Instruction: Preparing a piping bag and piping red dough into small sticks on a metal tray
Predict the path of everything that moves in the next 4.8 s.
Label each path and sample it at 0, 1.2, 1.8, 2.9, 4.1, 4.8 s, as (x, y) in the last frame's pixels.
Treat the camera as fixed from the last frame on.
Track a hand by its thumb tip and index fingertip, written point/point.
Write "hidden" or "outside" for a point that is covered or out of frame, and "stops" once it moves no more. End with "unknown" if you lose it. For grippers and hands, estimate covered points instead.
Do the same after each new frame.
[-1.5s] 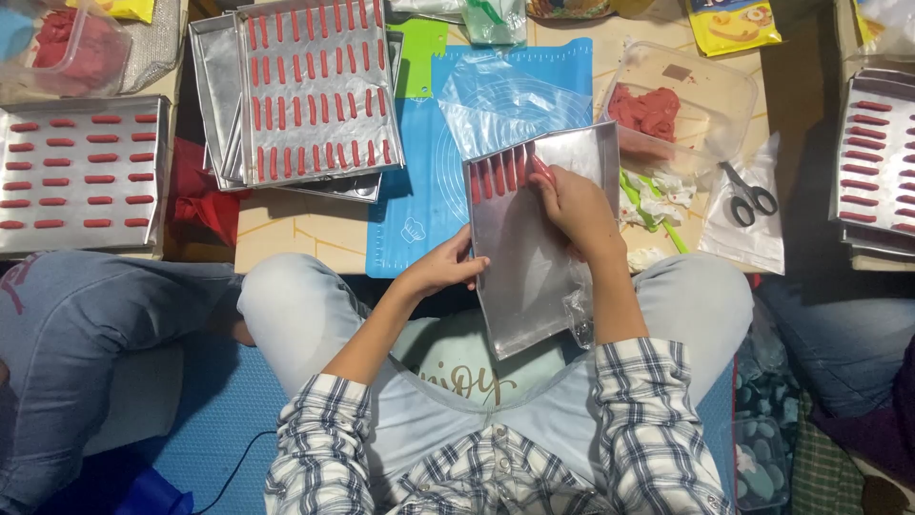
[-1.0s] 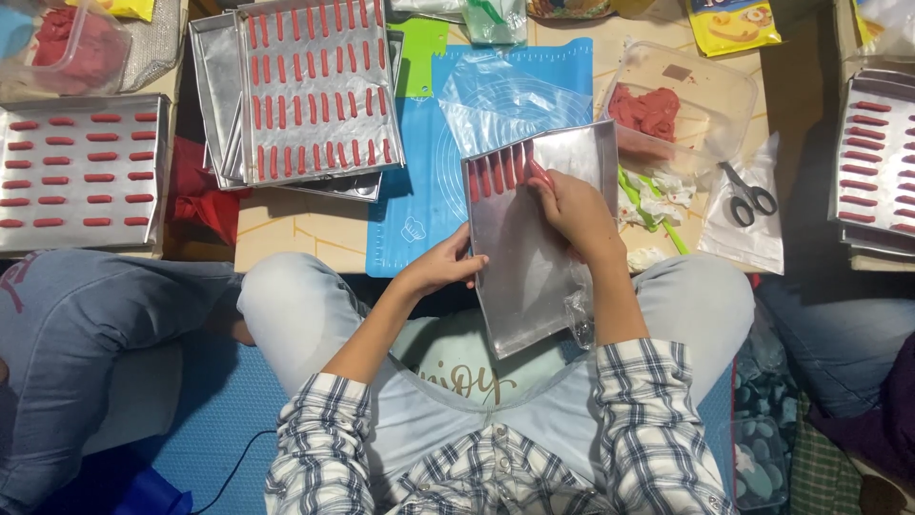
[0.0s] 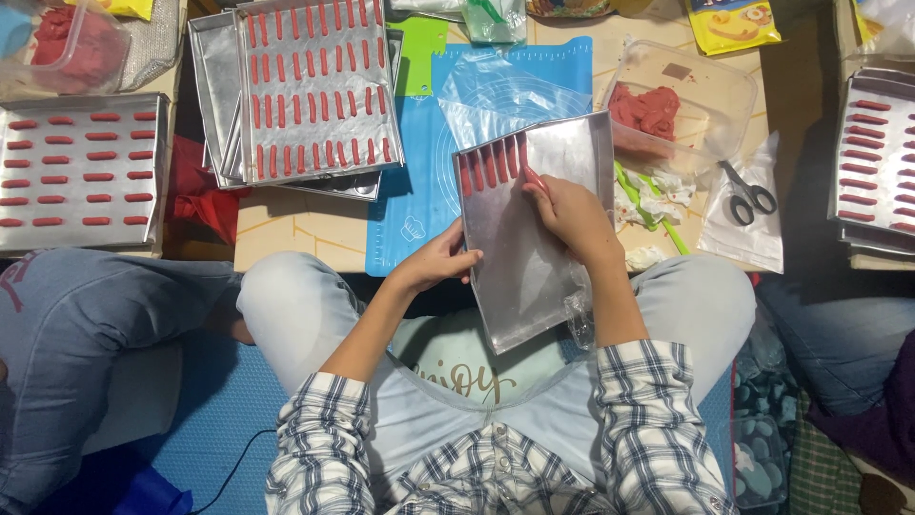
metal baking tray with one row of red dough sticks: (538, 229) (535, 229) (547, 245) (546, 243) (544, 238) (541, 235)
left hand: (479, 256)/(484, 211) (476, 256)/(481, 209) (479, 268)/(488, 222) (479, 268)/(491, 229) (476, 264)/(486, 219) (474, 261)/(482, 213)
right hand: (531, 183)/(540, 200) (540, 191)/(542, 202) (558, 165)/(563, 183) (553, 165)/(561, 183) (548, 173)/(556, 189) (543, 180)/(553, 192)

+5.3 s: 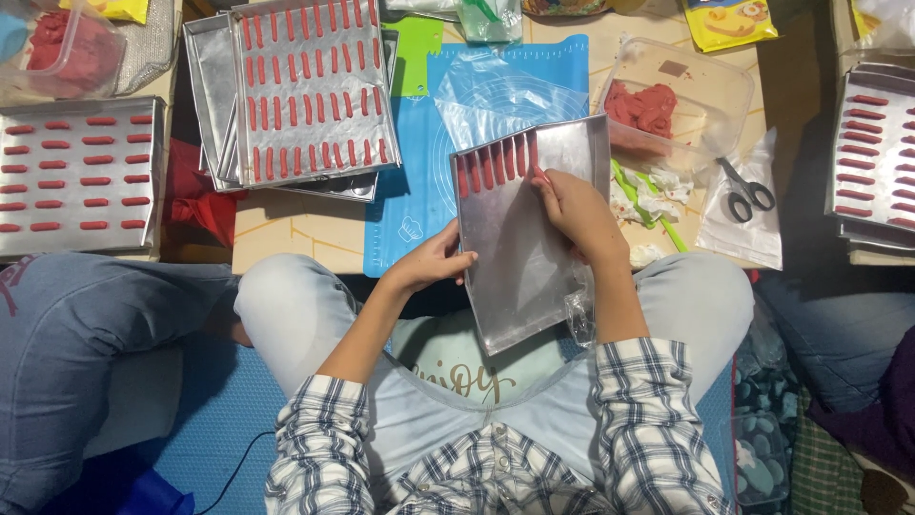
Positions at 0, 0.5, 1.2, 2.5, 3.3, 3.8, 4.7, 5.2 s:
left hand: (470, 259)/(479, 213) (470, 258)/(478, 210) (472, 266)/(485, 224) (470, 265)/(483, 223) (468, 262)/(479, 217) (467, 263)/(476, 215) (459, 246)/(465, 205) (455, 223)/(453, 206)
right hand: (536, 182)/(545, 195) (534, 184)/(545, 201) (569, 160)/(574, 177) (557, 165)/(563, 184) (557, 166)/(565, 186) (559, 167)/(565, 164) (544, 169)/(556, 173) (538, 154)/(545, 157)

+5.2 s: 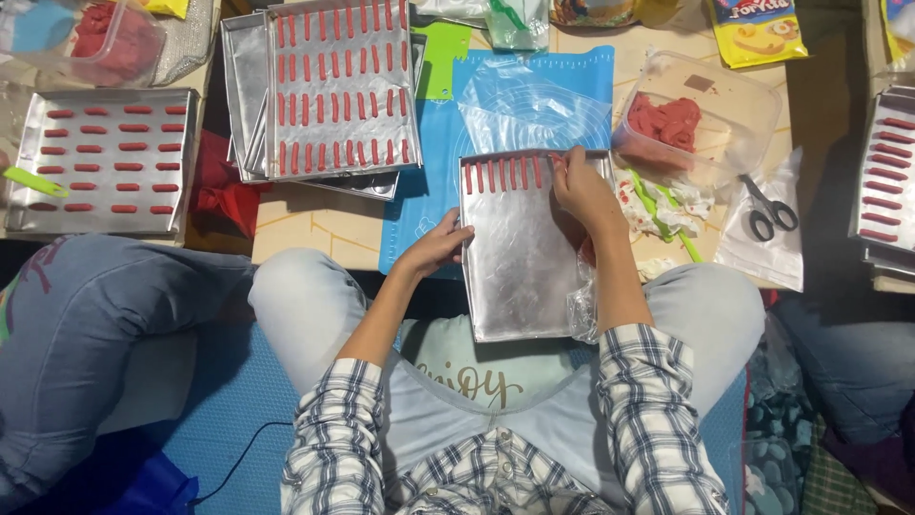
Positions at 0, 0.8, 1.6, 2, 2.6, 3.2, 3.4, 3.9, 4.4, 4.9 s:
metal baking tray with one row of red dough sticks: (538, 246) (538, 246) (537, 244) (537, 245) (537, 245) (534, 245) (533, 240) (539, 240) (548, 247) (509, 212)
clear piping bag of red dough: (586, 252) (579, 252) (577, 253) (576, 253) (578, 256) (590, 257) (610, 264) (673, 285) (720, 288) (658, 255)
left hand: (472, 229)/(470, 212) (470, 228)/(471, 213) (471, 229)/(471, 213) (470, 229)/(471, 214) (469, 229)/(470, 214) (468, 233)/(470, 213) (462, 221)/(463, 206) (465, 236)/(457, 220) (477, 236)/(475, 213) (385, 222)/(386, 191)
right hand: (559, 165)/(566, 167) (557, 174)/(564, 175) (551, 170)/(561, 179) (550, 173)/(560, 181) (548, 185)/(556, 192) (570, 192)/(573, 201) (610, 189)/(608, 196) (706, 197)/(696, 201) (778, 198)/(766, 211) (622, 173)/(620, 175)

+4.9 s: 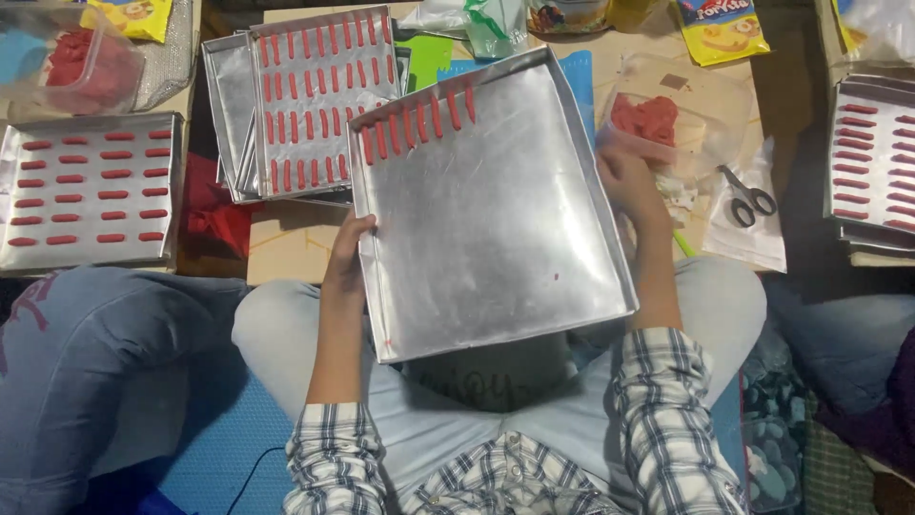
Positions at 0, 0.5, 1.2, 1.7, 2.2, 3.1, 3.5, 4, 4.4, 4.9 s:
metal baking tray with one row of red dough sticks: (489, 210) (418, 132) (474, 142) (487, 173) (536, 221) (539, 222) (540, 221) (535, 215) (524, 204) (492, 212)
clear piping bag of red dough: (626, 233) (594, 229) stops
red silicone spatula: hidden (513, 276) (593, 208) (683, 133) (554, 152) (548, 157) (554, 156) (552, 161) (631, 168) hidden
left hand: (367, 228)/(366, 198) (394, 260)/(386, 232) (430, 245)/(425, 228) (429, 257)/(435, 233) (476, 278)/(480, 256) (477, 275)/(483, 252) (478, 278)/(483, 254) (476, 273)/(478, 248) (466, 264)/(468, 238) (439, 265)/(443, 245)
right hand: (594, 164)/(592, 166) (629, 173)/(647, 159) (557, 228)/(557, 207) (691, 172)/(688, 154) (572, 194)/(560, 160) (565, 200)/(553, 160) (568, 197)/(558, 160) (565, 202)/(555, 167) (660, 195)/(652, 177) outside

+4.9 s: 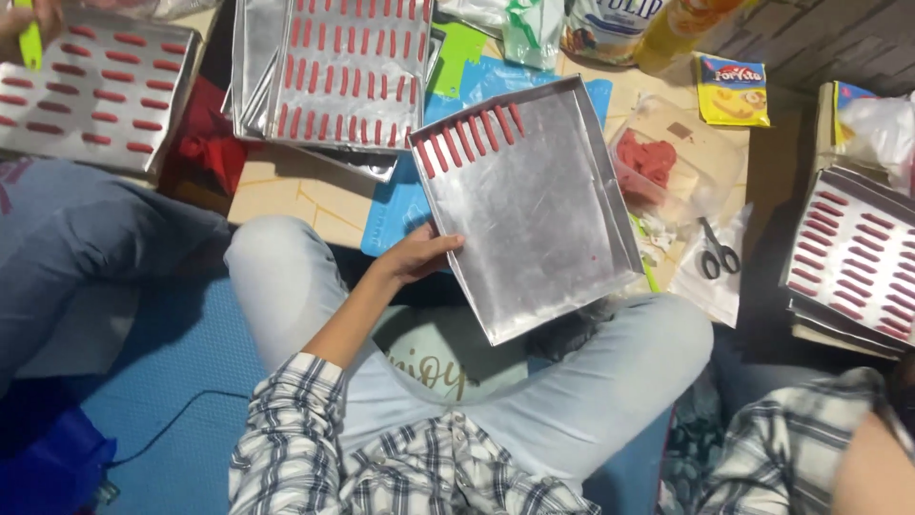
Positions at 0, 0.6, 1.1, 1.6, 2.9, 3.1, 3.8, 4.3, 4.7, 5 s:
metal baking tray with one row of red dough sticks: (525, 205) (535, 195) (521, 206) (526, 193) (546, 223) (531, 212) (543, 243) (536, 221) (511, 207) (514, 215)
red silicone spatula: hidden hidden (581, 173) (581, 159) (584, 151) (606, 150) (575, 178) (594, 160) (699, 176) (677, 192)
left hand: (461, 240)/(467, 224) (451, 258)/(458, 233) (455, 261)/(464, 240) (481, 260)/(464, 275) (476, 259)/(481, 239) (468, 251)/(471, 229) (474, 278)/(483, 255) (469, 257)/(473, 231) (455, 248)/(460, 228) (459, 250)/(463, 228)
right hand: (910, 310)/outside (885, 394)/(907, 354) (613, 192)/(608, 176) (607, 188)/(592, 170) (598, 179)/(603, 170) (620, 186)/(620, 169) (583, 199)/(586, 194) (602, 188)/(607, 177) (714, 203)/(709, 183) (698, 217)/(680, 199)

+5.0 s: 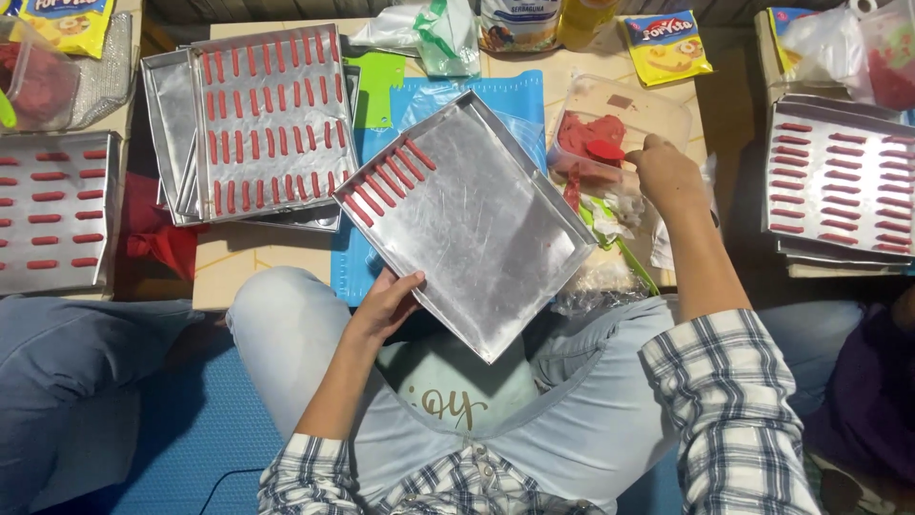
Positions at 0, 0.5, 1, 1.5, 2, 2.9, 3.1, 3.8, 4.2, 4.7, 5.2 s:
metal baking tray with one row of red dough sticks: (466, 226) (467, 211) (496, 229) (507, 229) (511, 224) (529, 237) stops
red silicone spatula: (623, 156) (664, 131) (518, 199) (516, 219) (499, 215) (504, 200) (510, 195) (524, 192) (516, 192) (515, 190) (500, 199)
left hand: (419, 279)/(420, 253) (424, 282)/(422, 250) (444, 284)/(444, 257) (458, 288)/(454, 257) (466, 292)/(460, 260) (478, 308)/(474, 271) (477, 309)/(474, 272) (476, 310)/(475, 274) (476, 310)/(475, 275) (476, 309)/(479, 287) (478, 309)/(477, 286)
right hand: (650, 175)/(628, 162) (685, 153)/(675, 136) (544, 213)/(530, 186) (535, 233)/(535, 221) (518, 228)/(518, 215) (519, 217)/(524, 210) (523, 213)/(524, 206) (535, 206)/(542, 198) (527, 208)/(533, 201) (526, 205)/(532, 199) (517, 217)/(522, 211)

